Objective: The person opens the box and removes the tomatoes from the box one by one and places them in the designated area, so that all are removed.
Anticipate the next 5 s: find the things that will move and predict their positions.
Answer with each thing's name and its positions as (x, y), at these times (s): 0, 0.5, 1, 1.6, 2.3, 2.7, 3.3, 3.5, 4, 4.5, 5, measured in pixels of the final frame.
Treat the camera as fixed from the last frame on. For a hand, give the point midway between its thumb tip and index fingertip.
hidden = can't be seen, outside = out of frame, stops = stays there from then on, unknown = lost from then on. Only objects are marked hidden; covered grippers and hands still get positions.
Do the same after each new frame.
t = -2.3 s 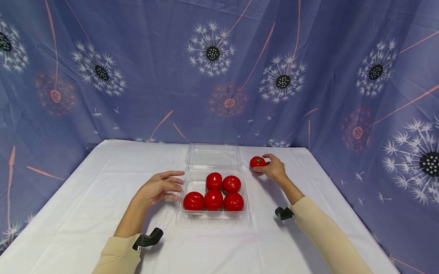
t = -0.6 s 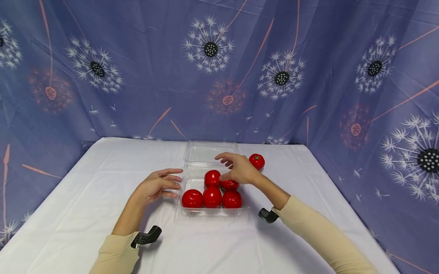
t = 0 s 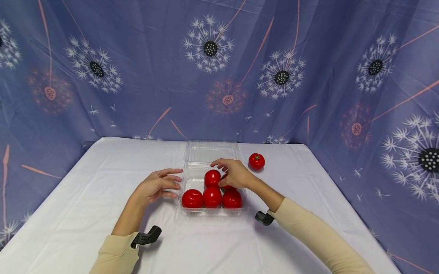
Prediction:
red tomato: (213, 178) (213, 178) (212, 178) (212, 179) (214, 171) (220, 163) (229, 156) (232, 155) (245, 150) (260, 148) (269, 149)
right hand: (214, 176) (214, 178) (213, 180) (213, 182) (214, 174) (220, 166) (228, 158) (232, 156) (244, 150) (261, 147) (272, 146)

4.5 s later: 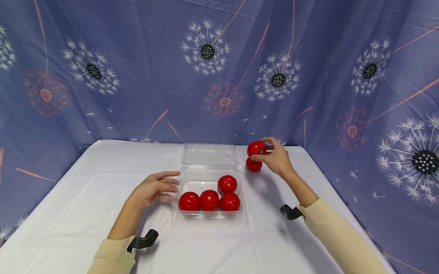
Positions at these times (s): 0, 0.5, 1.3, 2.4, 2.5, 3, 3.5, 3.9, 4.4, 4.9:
red tomato: (257, 150) (266, 151) (275, 157) (272, 166) stops
right hand: (258, 149) (269, 148) (276, 154) (273, 162) (274, 162) (274, 156) (253, 155) (240, 159) (229, 167) (224, 174)

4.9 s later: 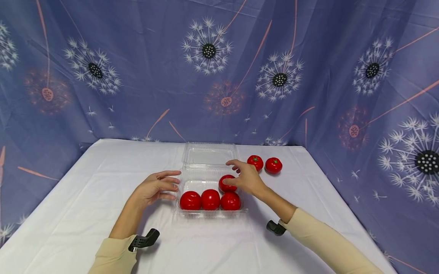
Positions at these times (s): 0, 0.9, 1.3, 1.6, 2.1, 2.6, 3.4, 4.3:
red tomato: (228, 183) (228, 183) (228, 183) (227, 183) (227, 184) (226, 183) (225, 182) (226, 169)
right hand: (225, 174) (223, 181) (222, 183) (221, 184) (221, 186) (220, 186) (220, 184) (222, 169)

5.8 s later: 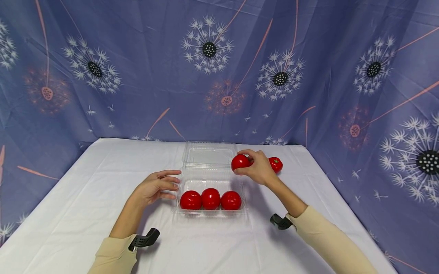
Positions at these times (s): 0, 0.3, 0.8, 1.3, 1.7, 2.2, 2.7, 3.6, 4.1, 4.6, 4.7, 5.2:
red tomato: (241, 164) (242, 163) (246, 165) (248, 166) (247, 165) (250, 165) (251, 167) (255, 171) (258, 174) (260, 177) stops
right hand: (237, 163) (239, 162) (244, 164) (246, 165) (246, 163) (249, 166) (249, 166) (255, 171) (258, 175) stops

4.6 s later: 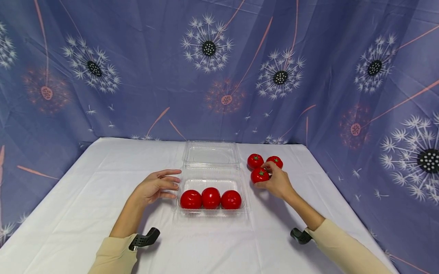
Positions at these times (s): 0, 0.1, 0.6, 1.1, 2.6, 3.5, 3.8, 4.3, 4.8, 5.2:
right hand: (259, 177) (259, 177) (259, 177) (258, 177) (259, 177) (260, 174) (259, 170) (247, 166) (229, 170) (213, 176)

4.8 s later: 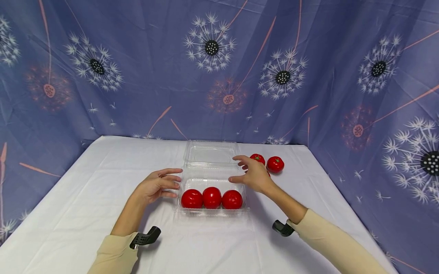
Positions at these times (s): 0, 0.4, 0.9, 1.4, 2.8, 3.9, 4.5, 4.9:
red tomato: (192, 199) (192, 199) (192, 199) (192, 199) (192, 199) (191, 199) (190, 193) (190, 188)
right hand: (231, 170) (215, 175) (195, 182) (185, 189) (184, 199) (184, 200) (184, 193) (184, 186)

